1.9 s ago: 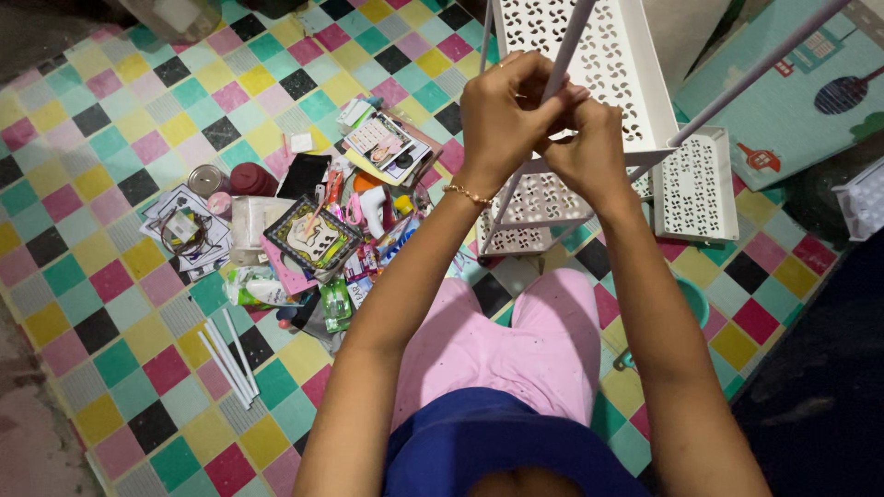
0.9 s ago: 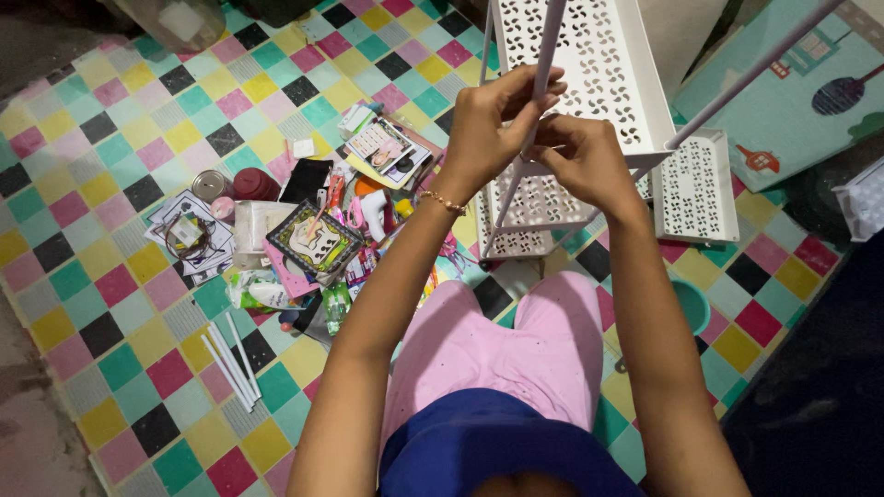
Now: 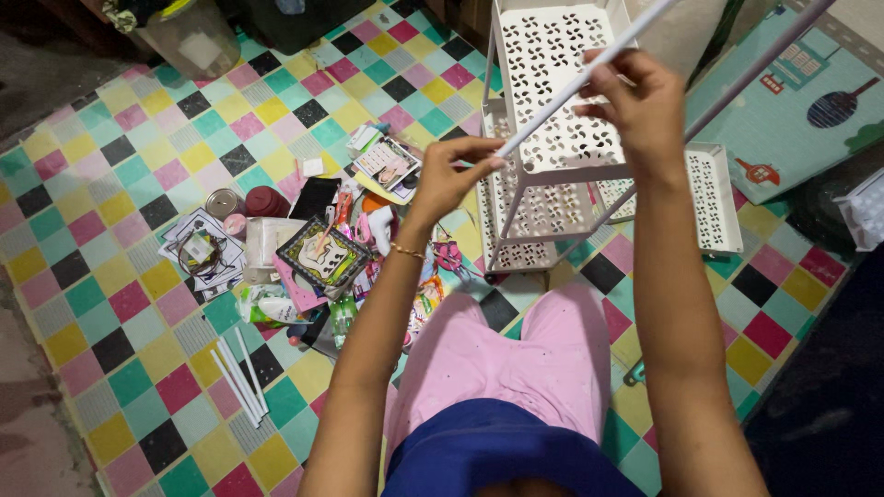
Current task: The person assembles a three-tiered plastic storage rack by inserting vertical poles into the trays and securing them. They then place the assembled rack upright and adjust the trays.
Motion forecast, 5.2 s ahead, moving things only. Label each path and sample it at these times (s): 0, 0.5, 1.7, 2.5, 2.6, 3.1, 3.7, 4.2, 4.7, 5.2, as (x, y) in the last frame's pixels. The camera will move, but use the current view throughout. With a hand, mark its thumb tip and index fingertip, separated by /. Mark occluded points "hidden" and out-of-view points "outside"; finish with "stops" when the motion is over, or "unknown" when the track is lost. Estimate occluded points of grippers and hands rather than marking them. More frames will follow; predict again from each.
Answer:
lilac plastic pole: (587, 75) (571, 61) (562, 69) (560, 71) (558, 72) (561, 79) (567, 66) (557, 76) (557, 83) (546, 78)
left hand: (499, 162)/(499, 144) (530, 152)/(536, 140) (529, 165)/(523, 139) (519, 123)/(535, 139) (519, 125)/(537, 138) (522, 138)/(537, 133) (518, 142)/(529, 150) (510, 132)/(535, 139) (515, 140)/(528, 127) (517, 124)/(503, 121)
right hand: (595, 69)/(588, 60) (541, 130)/(542, 114) (536, 143)/(536, 124) (525, 138)/(536, 122) (521, 137)/(535, 122) (533, 110)/(535, 122) (540, 63)/(532, 119) (531, 79)/(535, 105) (542, 114)/(519, 134) (690, 85)/(676, 99)

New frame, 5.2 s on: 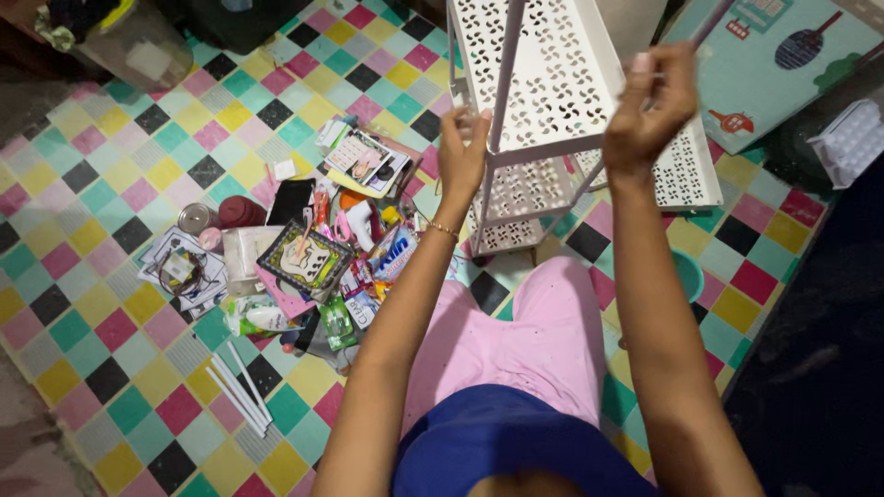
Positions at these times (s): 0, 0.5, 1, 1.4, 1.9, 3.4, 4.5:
lilac plastic pole: (507, 62) (513, 46) (513, 64) (529, 55) (620, 73) (717, 25) outside
white tiered storage rack: (536, 121) (553, 104) (559, 99) (549, 97) (513, 108) (521, 98) (543, 103)
left hand: (483, 113)/(470, 111) (518, 90)/(520, 121) (521, 103)/(523, 122) (527, 102)/(533, 106) (589, 131)/(586, 140) (484, 106)/(489, 81) (545, 165)/(551, 133)
right hand: (647, 57)/(635, 72) (682, 13)/(668, 61) (706, 13)/(671, 69) (700, 14)/(675, 55) outside/(699, 14) (644, 98)/(678, 51) (681, 44)/(737, 13)

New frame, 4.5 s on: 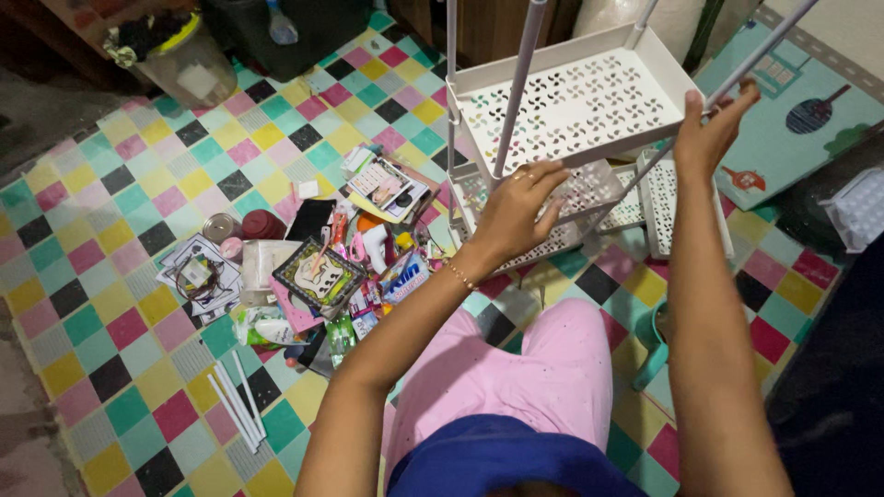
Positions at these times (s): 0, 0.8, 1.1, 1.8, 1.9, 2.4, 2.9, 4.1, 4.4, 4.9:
lilac plastic pole: (757, 55) (773, 31) (767, 46) hidden hidden hidden hidden hidden hidden hidden
white tiered storage rack: (559, 145) (563, 132) (560, 129) (560, 152) (566, 158) (560, 175) (559, 166) stops
white perforated plastic tray: (666, 207) (666, 207) (666, 207) (666, 207) (666, 207) (666, 207) (666, 207) (666, 207) (666, 207) (719, 210)
left hand: (560, 202)/(566, 172) (451, 28)/(448, 23) (451, 30)/(449, 25) unknown
right hand: (694, 98)/(748, 72) (485, 101)/(482, 128) (490, 105)/(483, 128) (486, 104)/(484, 133) (490, 104)/(486, 130) (495, 128)/(503, 114) (603, 208)/(611, 200) (699, 296)/(701, 289) (705, 275)/(702, 274) (694, 260)/(690, 263)

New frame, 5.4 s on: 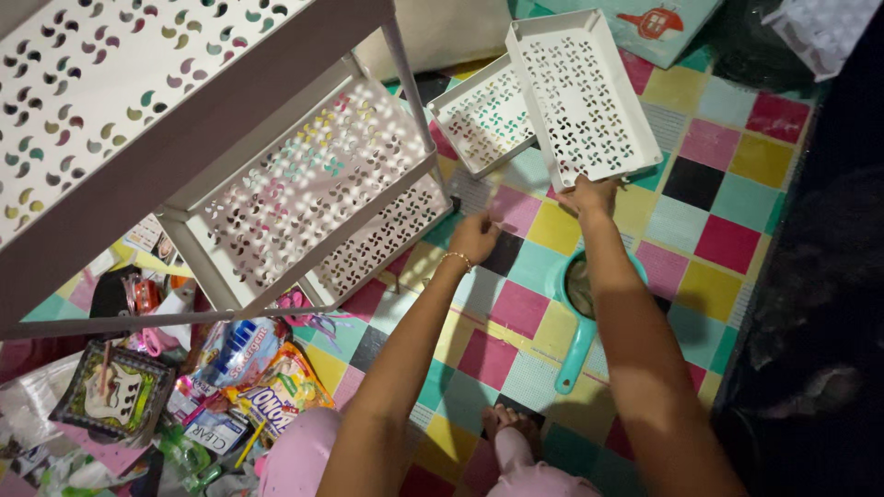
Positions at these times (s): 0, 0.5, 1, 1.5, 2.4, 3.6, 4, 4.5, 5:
white perforated plastic tray: (581, 99) (596, 85) (619, 38) outside outside outside outside outside (58, 7)
left hand: (498, 227)/(497, 220) (518, 191)/(519, 180) (540, 93)/(521, 78) outside unknown
right hand: (576, 180)/(596, 167) (599, 195)/(614, 177) (629, 193)/(663, 168) (771, 176)/(858, 104) unknown

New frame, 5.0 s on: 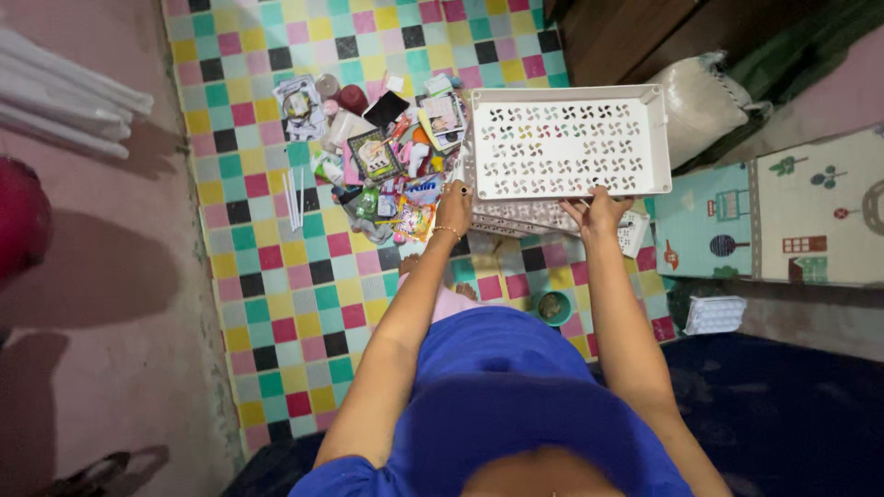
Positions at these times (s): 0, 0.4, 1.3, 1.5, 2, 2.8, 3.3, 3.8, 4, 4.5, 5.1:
right hand: (593, 188)/(629, 185) (588, 191)/(623, 186) (581, 198)/(614, 196) (580, 198)/(614, 196) (577, 198)/(608, 198) (577, 197)/(611, 199) stops

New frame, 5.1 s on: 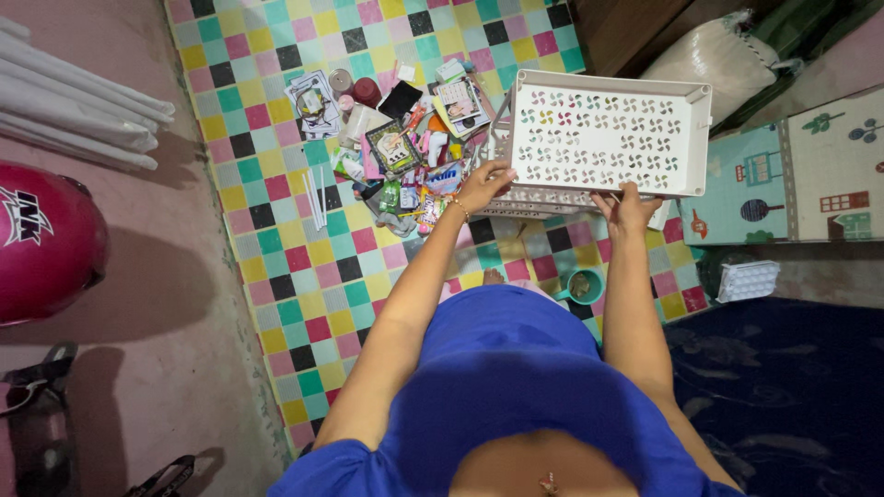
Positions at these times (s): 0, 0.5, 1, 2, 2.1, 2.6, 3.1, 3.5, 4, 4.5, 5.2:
white tiered storage rack: (536, 199) (536, 199) (536, 199) (536, 199) (536, 199) (536, 199) (536, 199) (536, 199) (536, 199) (585, 183) (564, 152)
left hand: (512, 174)/(511, 167) (510, 172)/(511, 168) (502, 176)/(512, 168) (510, 188)/(509, 178) (510, 188)/(509, 178) (510, 183)/(513, 178) (517, 175)/(510, 183) (514, 176)/(506, 178) (514, 173)/(507, 177) (521, 151)/(515, 151) (561, 207)/(551, 206)
right hand: (623, 184)/(660, 181) (598, 190)/(600, 206) (517, 183)/(518, 165) (519, 182)/(516, 169) (520, 184)/(516, 169) (522, 184)/(521, 171) (525, 187)/(526, 174) (525, 187)/(524, 174) (565, 174)/(574, 145) (607, 179)/(660, 181) (641, 174)/(696, 146)

